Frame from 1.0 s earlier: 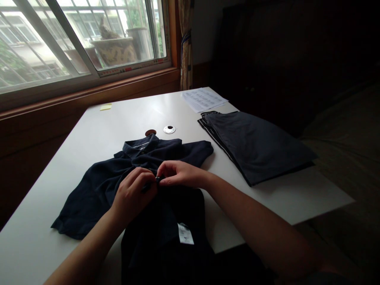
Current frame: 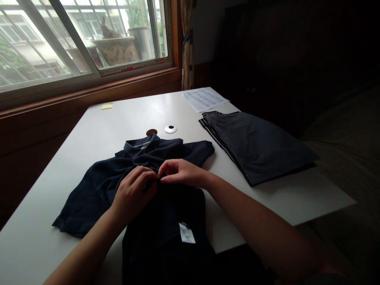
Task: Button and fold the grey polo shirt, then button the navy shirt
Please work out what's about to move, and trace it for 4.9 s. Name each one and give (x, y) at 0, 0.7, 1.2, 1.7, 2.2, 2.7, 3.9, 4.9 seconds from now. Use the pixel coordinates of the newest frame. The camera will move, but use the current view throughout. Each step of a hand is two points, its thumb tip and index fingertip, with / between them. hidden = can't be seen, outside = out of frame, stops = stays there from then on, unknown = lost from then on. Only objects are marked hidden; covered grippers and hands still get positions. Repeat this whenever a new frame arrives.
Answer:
left hand: (156, 180)/(158, 180) (156, 181)/(158, 180) (154, 182)/(158, 180) (154, 182)/(158, 180) (154, 182)/(158, 179) (156, 184)/(160, 182) (150, 180)/(150, 182) (150, 173)/(154, 170)
right hand: (161, 183)/(160, 177) (161, 181)/(160, 177) (161, 181)/(160, 177) (161, 179)/(160, 177) (162, 176)/(161, 177) (163, 172)/(163, 174) (165, 161)/(174, 175) (178, 175)/(180, 195)

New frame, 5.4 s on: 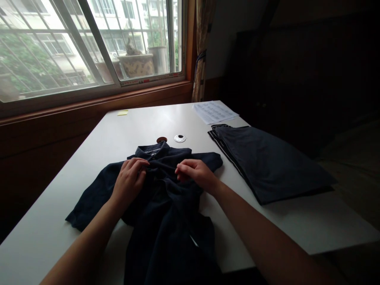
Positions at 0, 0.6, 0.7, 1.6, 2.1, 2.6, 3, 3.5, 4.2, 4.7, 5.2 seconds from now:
navy short-sleeved button shirt: (164, 206) (164, 205) (164, 205) (169, 207) (170, 196) (164, 189) (164, 186) (164, 188) (164, 191) (164, 191) (162, 173)
left hand: (144, 169)/(150, 166) (126, 166)/(126, 160) (125, 166)/(123, 159) (142, 169)/(140, 157) (144, 156)/(143, 146) unknown
right hand: (178, 168)/(177, 174) (200, 159)/(202, 151) (200, 159)/(203, 156) (223, 151)/(226, 151) (204, 147)/(201, 144) (177, 151)/(175, 142) (178, 143)/(174, 138) (183, 139)/(182, 135) (196, 152)/(195, 146) (208, 145)/(209, 145) (183, 136)/(182, 129)

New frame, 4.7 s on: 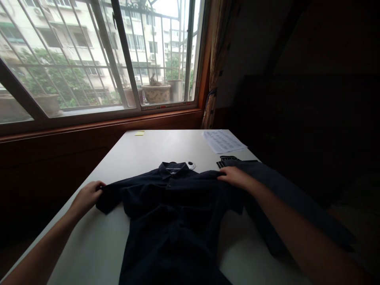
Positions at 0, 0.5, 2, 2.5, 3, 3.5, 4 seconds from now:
navy short-sleeved button shirt: (173, 222) (172, 201) (173, 210) (171, 213) stops
left hand: (105, 188)/(107, 188) (130, 170)/(129, 163) unknown
right hand: (218, 178)/(219, 178) (195, 166)/(194, 159) (257, 258)/(239, 240) (231, 266)/(217, 264) (234, 268)/(226, 263) outside outside

